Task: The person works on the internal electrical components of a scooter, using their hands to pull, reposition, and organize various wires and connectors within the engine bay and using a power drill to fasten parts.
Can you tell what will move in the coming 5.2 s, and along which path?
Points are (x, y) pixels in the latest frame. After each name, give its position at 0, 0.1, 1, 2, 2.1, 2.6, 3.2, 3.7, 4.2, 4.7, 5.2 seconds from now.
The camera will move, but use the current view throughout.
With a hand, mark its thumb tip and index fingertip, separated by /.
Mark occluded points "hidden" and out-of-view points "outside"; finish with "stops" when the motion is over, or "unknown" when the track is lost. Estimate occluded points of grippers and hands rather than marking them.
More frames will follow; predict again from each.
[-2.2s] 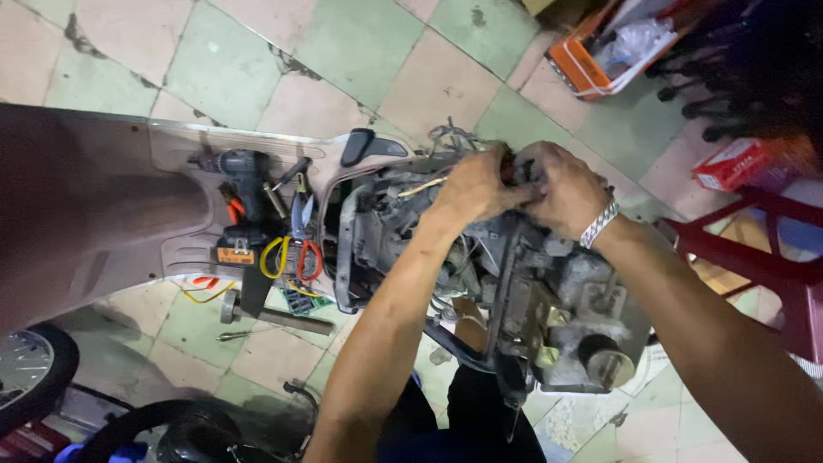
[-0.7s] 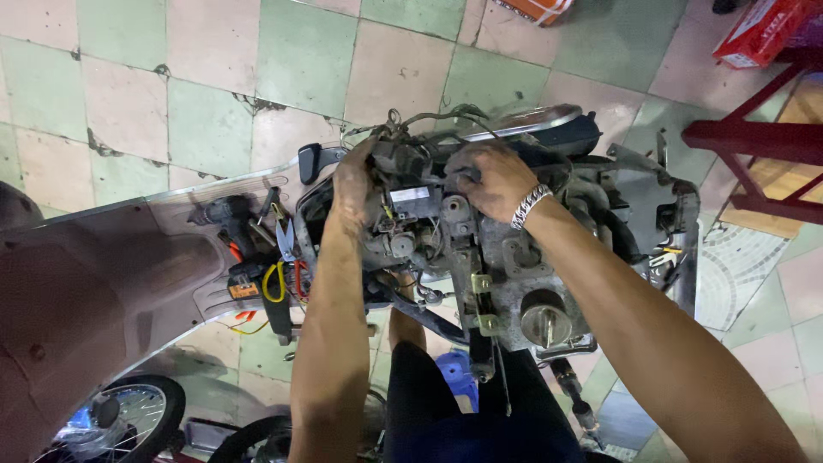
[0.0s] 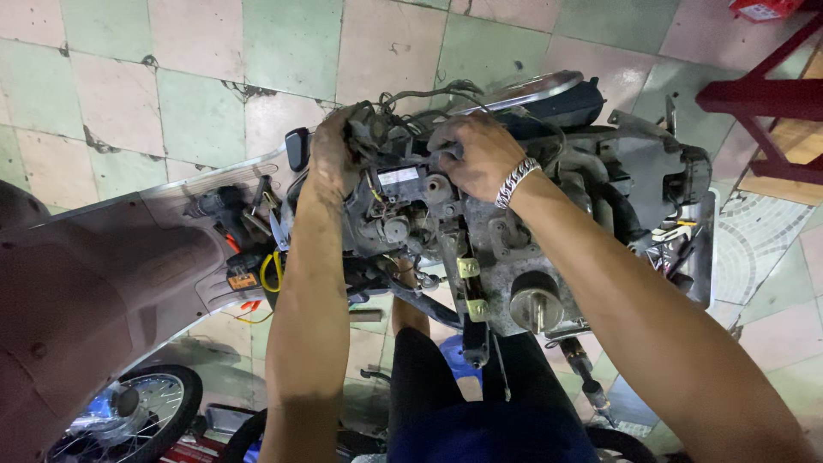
red-capped relay with wiring: (377, 132) (382, 133) (393, 135) (398, 130) (397, 127) (424, 125) (420, 122) (418, 117) (414, 122) (412, 119) (440, 102)
yellowish cable with yellow tip: hidden hidden hidden hidden hidden hidden (402, 149) (410, 138) (405, 134) (380, 143) (419, 140)
yellowish cable with green connector: (373, 188) (376, 187) (374, 184) (337, 167) (336, 161) (345, 152) (369, 150) stops
left hand: (343, 119)/(362, 106) (361, 136)/(369, 105) (381, 112)/(388, 106) (404, 122)/(392, 110) (399, 127)/(383, 113) (413, 124)/(381, 111) (409, 132)/(412, 145) (409, 130)/(412, 137) (407, 131)/(416, 139) (386, 172)/(389, 164) (426, 187)/(431, 182)
right hand: (442, 163)/(436, 147) (443, 163)/(437, 149) (443, 160)/(437, 149) (447, 160)/(434, 141) (447, 161)/(433, 142) (448, 153)/(439, 119) (429, 157)/(417, 115) (420, 148)/(395, 115) (428, 143)/(409, 105) (420, 150)/(422, 113) (439, 132)/(464, 104)

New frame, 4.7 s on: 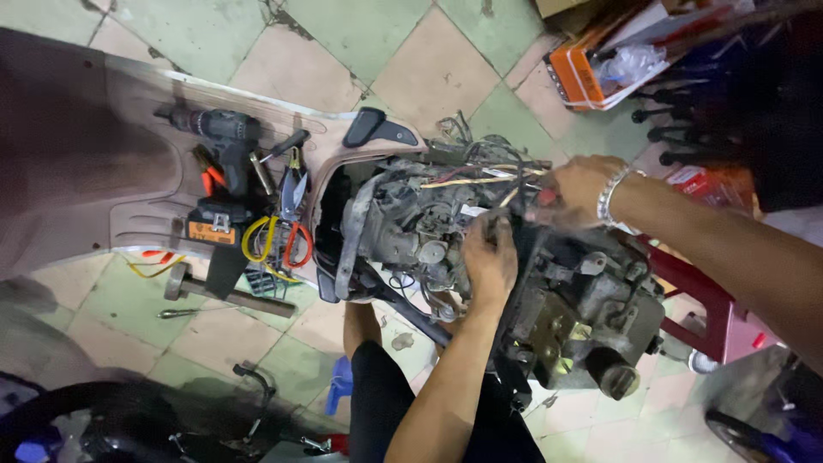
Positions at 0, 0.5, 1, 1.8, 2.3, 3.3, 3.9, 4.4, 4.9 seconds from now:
red-capped relay with wiring: (547, 195) (547, 191) (538, 188) (517, 185) (519, 191) (565, 218) (576, 217) stops
yellowish cable with yellow tip: (511, 195) (510, 203) (510, 200) (502, 190) (501, 190) (499, 208) (508, 209) (508, 205) (498, 203)
left hand: (501, 220)/(502, 214) (492, 241)/(496, 239) (500, 235)/(504, 226) (518, 194)/(516, 202) (516, 198)/(513, 203) (523, 201)/(518, 208) (553, 223)/(533, 214) (558, 227)/(537, 208) (541, 223)/(536, 213)
right hand: (547, 224)/(549, 194) (544, 213)/(567, 204) (533, 216)/(550, 196) (531, 215)/(544, 195) (528, 220)/(534, 191) (542, 249)/(561, 216) (543, 206)/(536, 215) (528, 211)/(561, 221) (536, 217)/(559, 212)

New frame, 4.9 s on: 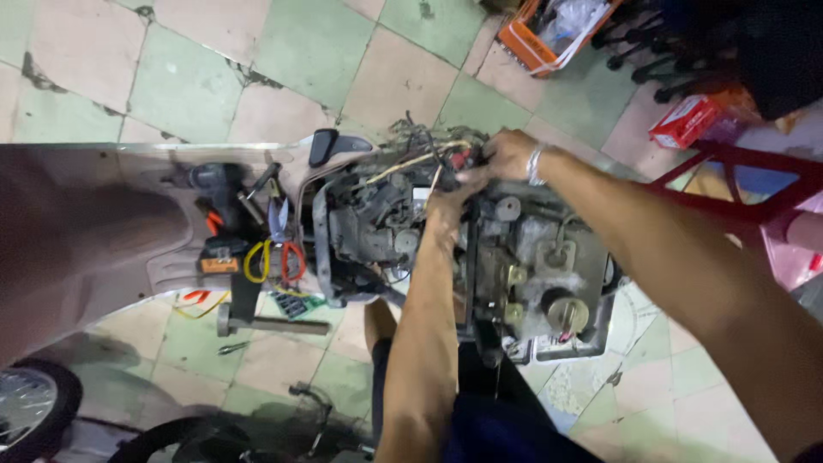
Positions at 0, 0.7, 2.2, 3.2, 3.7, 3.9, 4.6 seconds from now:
red-capped relay with wiring: (465, 159) (476, 166) (482, 158) (460, 179) stops
yellowish cable with yellow tip: (436, 177) hidden (443, 172) (422, 160) (430, 174) (432, 179) (433, 199)
left hand: (479, 184)/(477, 177) (468, 154)/(483, 160) (474, 152)/(472, 160) (416, 172)/(411, 167) (424, 167)/(408, 151) (433, 205)/(414, 212) (425, 252)/(424, 244)
right hand: (463, 179)/(494, 169) (470, 197)/(492, 169) (480, 178)/(487, 172) (496, 179)/(508, 179) (496, 188)/(505, 188) (492, 190)/(502, 191) (493, 187)/(512, 189)

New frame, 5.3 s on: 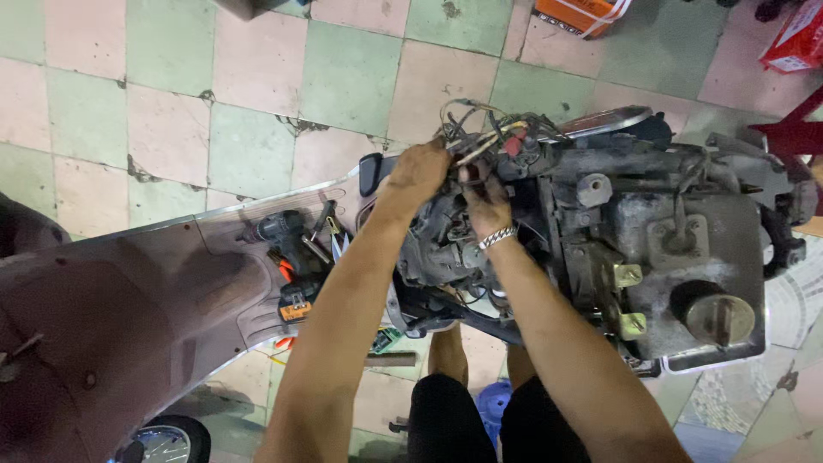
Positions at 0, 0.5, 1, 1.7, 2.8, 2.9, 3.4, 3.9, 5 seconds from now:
yellowish cable with yellow tip: (476, 153) (495, 172) (496, 197) (500, 202) (499, 206) (497, 205) (496, 209) (499, 212) (499, 202)
yellowish cable with green connector: (457, 105) (478, 140) (478, 140) (478, 140) (456, 203) (457, 201) (452, 203) (458, 198) (459, 199)
left hand: (438, 156)/(436, 155) (407, 208)/(403, 197) (473, 226)/(456, 212) (470, 275)/(466, 259) (465, 261)/(460, 246) (467, 265)/(464, 249) (455, 257)/(445, 242) (456, 252)/(452, 245) (469, 256)/(466, 254)
right hand: (463, 175)/(466, 156) (489, 202)/(498, 207) (495, 228)/(506, 219) (493, 244)/(503, 241) (485, 253)/(487, 252) (489, 249)/(499, 246) (484, 251)/(491, 258) (489, 259)/(492, 264) (484, 245)/(481, 254)

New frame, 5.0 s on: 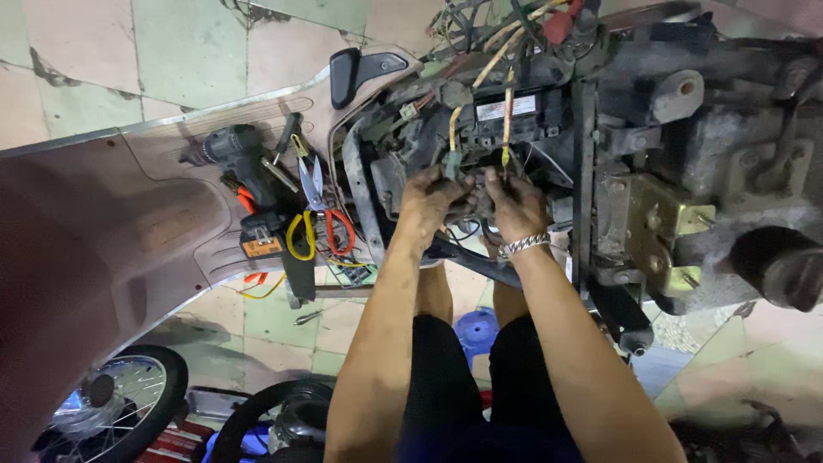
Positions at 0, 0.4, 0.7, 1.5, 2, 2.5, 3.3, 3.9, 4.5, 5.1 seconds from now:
grey cordless drill: (255, 181) (255, 181) (255, 181) (255, 181) (255, 181) (255, 181) (255, 181) (255, 181) (255, 181) (243, 202)
left hand: (469, 185)/(466, 183) (464, 162)/(461, 151) (464, 148)/(454, 144) (463, 148)/(452, 139) (452, 162)/(442, 148) (456, 158)/(442, 149) (459, 153)/(447, 152) (490, 169)/(478, 160) (539, 139)/(525, 122) (281, 223)/(268, 224)
right hand: (487, 171)/(482, 182) (485, 159)/(492, 157) (487, 156)/(490, 160) (483, 138)/(489, 157) (479, 141)/(491, 166) (481, 140)/(489, 159) (482, 146)/(493, 165) (519, 194)/(523, 167) (519, 212)/(522, 179) (385, 261)/(386, 252)

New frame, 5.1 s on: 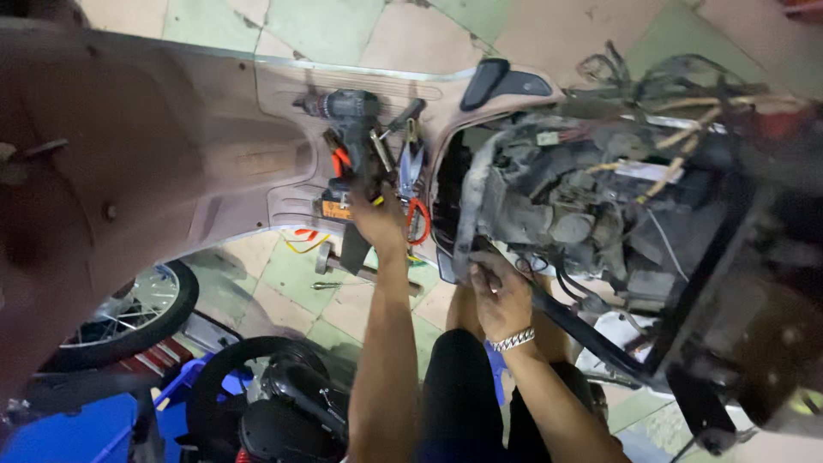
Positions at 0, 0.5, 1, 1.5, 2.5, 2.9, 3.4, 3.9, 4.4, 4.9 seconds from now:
grey cordless drill: (356, 147) (352, 160) (457, 282) (520, 313) (560, 339) (561, 365) (584, 371) (592, 367) (593, 363) (597, 360)
metal screwdriver bit: hidden hidden hidden hidden hidden (505, 242) (539, 254) (554, 251) (557, 253) (577, 256)
left hand: (385, 183)/(372, 178) (365, 192)/(350, 182) (463, 323)/(443, 292) (410, 254)/(399, 249) (388, 125)/(385, 131) (495, 226)/(497, 220) (541, 242)/(546, 237) (545, 236)/(554, 243) (553, 236)/(555, 246) (580, 236)/(585, 241)
right hand: (473, 265)/(475, 257) (438, 260)/(439, 249) (457, 284)/(454, 273) (518, 304)/(513, 301) (545, 335)/(534, 330) (541, 364)/(530, 357) (554, 369)/(545, 363) (551, 361)/(557, 349) (544, 358)/(554, 362) (557, 363)/(554, 345)

